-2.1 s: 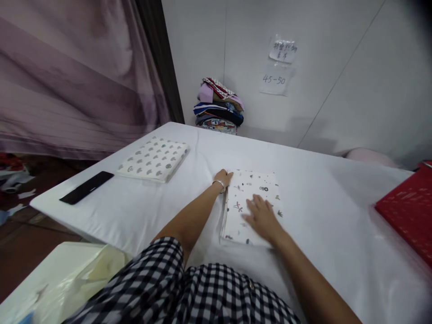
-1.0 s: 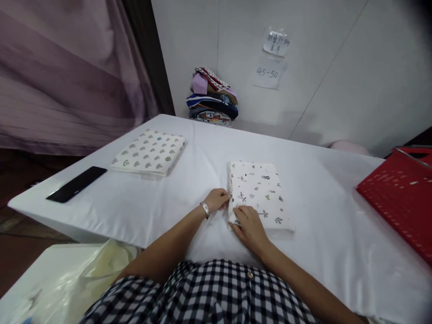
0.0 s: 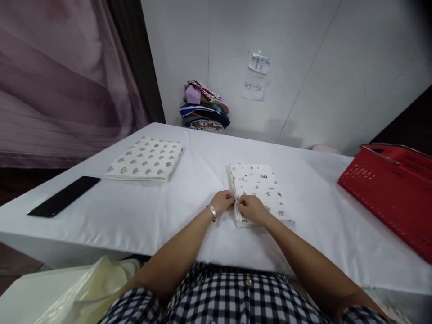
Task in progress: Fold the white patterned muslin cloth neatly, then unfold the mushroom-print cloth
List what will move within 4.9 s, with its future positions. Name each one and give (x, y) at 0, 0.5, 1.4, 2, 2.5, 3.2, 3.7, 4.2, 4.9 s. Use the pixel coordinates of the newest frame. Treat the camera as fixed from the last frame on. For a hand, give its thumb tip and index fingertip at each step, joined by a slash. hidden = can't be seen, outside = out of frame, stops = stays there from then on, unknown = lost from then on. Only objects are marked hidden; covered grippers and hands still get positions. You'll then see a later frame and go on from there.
white patterned muslin cloth: (257, 191) (258, 189) (257, 189) (255, 192) (253, 192) (259, 185) (267, 183) stops
left hand: (234, 201)/(234, 201) (238, 193)/(233, 199) (236, 177)/(231, 181) (238, 175)/(233, 171) (245, 177)/(240, 170) (245, 176)/(243, 173) (243, 188)/(251, 185) (248, 191)/(253, 190) (254, 193)/(256, 197)
right hand: (240, 204)/(240, 209) (236, 210)/(236, 208) (242, 230)/(233, 215) (276, 218)/(270, 211) (276, 199)/(273, 192) (277, 180)/(276, 172) (271, 217)/(266, 207) (272, 216)/(264, 210) (267, 206)/(268, 212)

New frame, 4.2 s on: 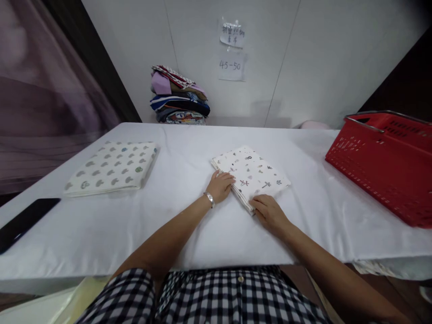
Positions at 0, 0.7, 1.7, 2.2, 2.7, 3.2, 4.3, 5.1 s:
white patterned muslin cloth: (249, 176) (249, 174) (251, 174) (254, 173) stops
left hand: (230, 185)/(237, 183) (237, 187)/(241, 190) (213, 168)/(220, 167) (222, 184)/(225, 183) (225, 184)/(226, 183) (222, 182)/(223, 182) (227, 181)/(226, 181) (229, 186)/(228, 183)
right hand: (256, 208)/(248, 204) (251, 199)/(252, 205) (258, 208)/(249, 203) (273, 202)/(271, 196) (272, 198)/(269, 195) (274, 202)/(270, 199) (239, 178)/(235, 178) (228, 167)/(230, 172)

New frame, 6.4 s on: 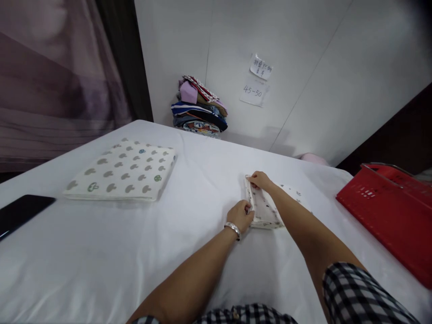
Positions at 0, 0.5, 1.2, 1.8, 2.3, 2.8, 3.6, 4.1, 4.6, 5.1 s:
left hand: (251, 213)/(251, 209) (252, 213)/(251, 209) (252, 212)/(251, 209) (252, 212)/(252, 208) (253, 212)/(252, 207) (253, 212)/(252, 208) (252, 212)/(252, 207) (252, 211)/(251, 200) (254, 211)/(252, 201) (254, 210)/(251, 198)
right hand: (247, 179)/(249, 184) (253, 187)/(251, 187) (250, 187)/(253, 188) unknown

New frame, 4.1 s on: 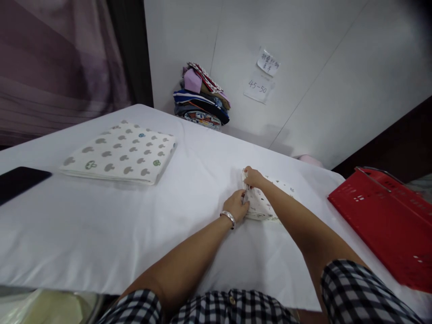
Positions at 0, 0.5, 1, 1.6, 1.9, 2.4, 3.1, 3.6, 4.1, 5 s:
white patterned muslin cloth: (265, 201) (265, 202) (266, 200) (277, 192) (278, 192) (277, 197) (279, 198) (278, 197) (275, 196) (255, 196)
left hand: (247, 203)/(247, 192) (249, 202)/(248, 194) (250, 202)/(247, 190) (250, 203)/(249, 195) (249, 200)/(248, 196) (240, 197)/(241, 190) (249, 186)/(246, 192) (251, 179)/(248, 187) (246, 181)/(238, 178) (237, 187)/(227, 174)
right hand: (247, 182)/(245, 172) (246, 185)/(245, 173) (247, 183)/(245, 171) (244, 190)/(242, 183) (244, 187)/(242, 181) (248, 185)/(249, 175) (253, 191)/(251, 182) (248, 196)/(249, 182) (243, 205)/(243, 187) (271, 190)/(272, 181)

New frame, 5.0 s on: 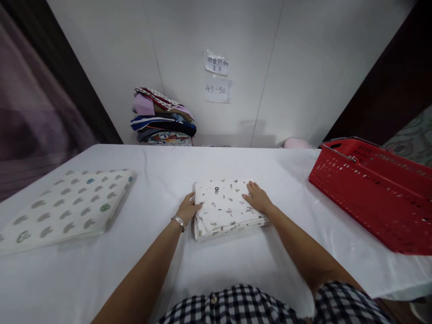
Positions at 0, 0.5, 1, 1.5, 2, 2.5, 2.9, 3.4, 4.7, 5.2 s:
left hand: (204, 204)/(195, 192) (202, 211)/(198, 199) (208, 232)/(212, 231) (200, 238)/(204, 235) (199, 232)/(202, 231) (203, 242)/(207, 230) (199, 239)/(210, 229) (205, 220)/(202, 219) (201, 192)/(196, 188) (204, 194)/(191, 186)
right hand: (243, 194)/(245, 183) (264, 214)/(260, 205) (249, 226)/(243, 220) (259, 227)/(252, 219) (263, 221)/(258, 217) (266, 229)/(258, 217) (271, 224)/(260, 215) (270, 222)/(260, 213) (241, 193)/(242, 183) (248, 186)/(254, 176)

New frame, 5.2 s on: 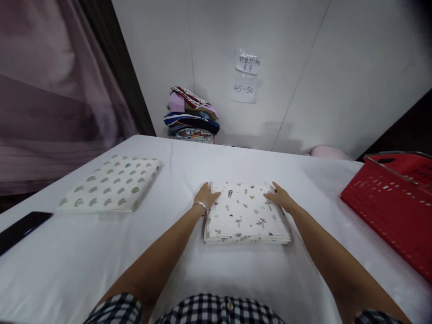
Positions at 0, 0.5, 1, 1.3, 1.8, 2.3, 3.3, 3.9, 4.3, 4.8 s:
white patterned muslin cloth: (244, 211) (252, 210) (260, 165) (245, 219) (241, 223) (239, 222) (239, 222) (239, 222) (243, 223) (245, 230)
left hand: (219, 193)/(208, 183) (219, 194)/(214, 182) (213, 168)/(208, 153) (208, 232)/(217, 229) (209, 210)/(210, 209) (216, 198)/(209, 196) (228, 207)/(224, 193) (219, 199)/(215, 189) unknown
right hand: (265, 193)/(273, 183) (277, 192)/(278, 164) (307, 174)/(317, 146) (290, 233)/(285, 225) (271, 230)/(265, 215) (255, 234)/(253, 218) (243, 209)/(243, 194) (264, 201)/(267, 191) (266, 200)/(265, 202) (277, 222)/(269, 190)

